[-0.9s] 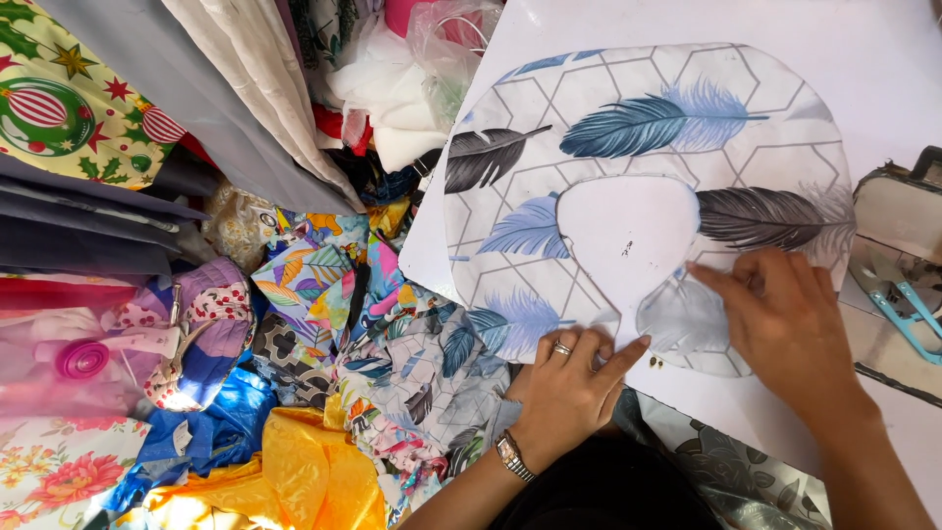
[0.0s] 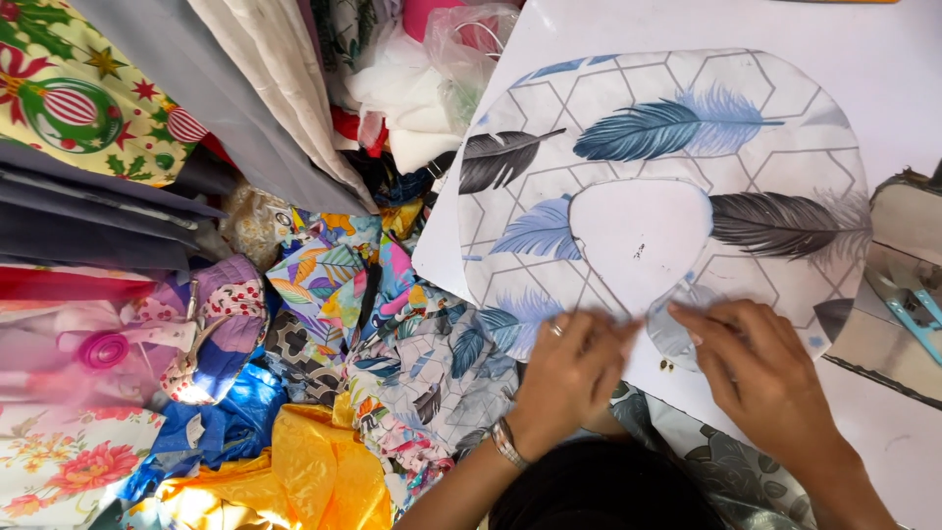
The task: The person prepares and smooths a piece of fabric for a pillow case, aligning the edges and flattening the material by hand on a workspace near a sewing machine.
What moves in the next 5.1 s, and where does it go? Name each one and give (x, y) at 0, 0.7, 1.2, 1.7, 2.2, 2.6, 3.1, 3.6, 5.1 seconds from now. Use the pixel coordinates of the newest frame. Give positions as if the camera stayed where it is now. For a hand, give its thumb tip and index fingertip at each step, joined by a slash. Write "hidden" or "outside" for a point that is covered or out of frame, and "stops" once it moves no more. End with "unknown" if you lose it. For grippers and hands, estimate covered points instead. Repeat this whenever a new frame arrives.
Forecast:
U-shaped feather-print fabric pillow case: (662, 147) (679, 154) (699, 232) (732, 266) (543, 277) (564, 285) (575, 304) (597, 292) (617, 304)
left hand: (623, 347)/(634, 324) (575, 280)/(575, 260) (652, 381)/(637, 363) (748, 296)/(793, 250) (607, 256)/(600, 213) (715, 391)/(724, 356) (647, 243)/(634, 172) (694, 207)/(728, 144) (777, 310)/(769, 302)
right hand: (703, 337)/(675, 309) (587, 265)/(595, 260) (667, 349)/(679, 343) (700, 426)/(718, 406) (794, 306)/(772, 298) (741, 382)/(791, 327) (710, 339)/(746, 269) (700, 337)/(724, 257) (786, 302)/(765, 305)

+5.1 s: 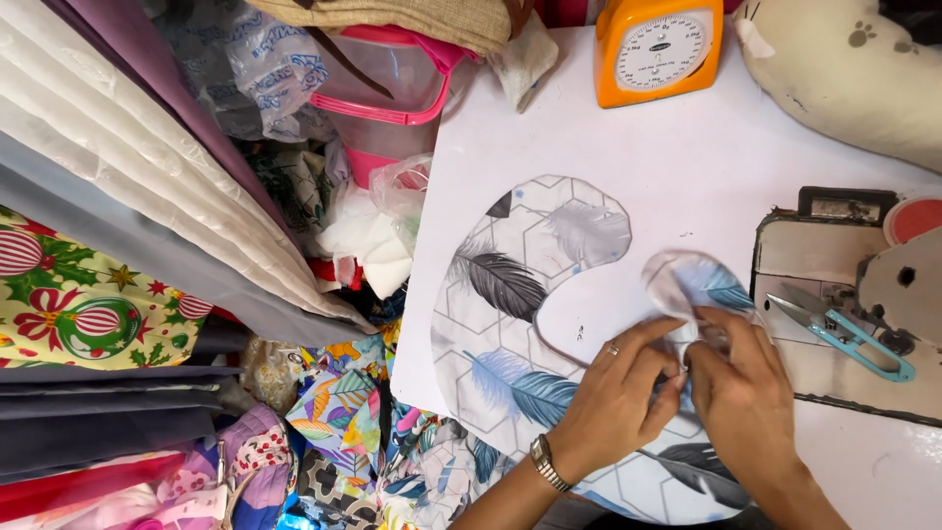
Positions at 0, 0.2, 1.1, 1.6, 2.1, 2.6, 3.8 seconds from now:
U-shaped feather-print fabric pillow case: (556, 397) (572, 406) (580, 417) (576, 420) (582, 401) (576, 396) (572, 398)
left hand: (676, 378)/(671, 372) (647, 341)/(645, 329) (622, 340)/(626, 328) (594, 302)/(591, 253) (593, 283)/(579, 224) (592, 285)/(595, 230) (521, 292)/(519, 245)
right hand: (707, 357)/(691, 364) (709, 364)/(706, 356) (695, 348)/(710, 355) (719, 379)/(694, 331) (613, 310)/(613, 233) (598, 317)/(598, 246) (678, 383)/(672, 334)

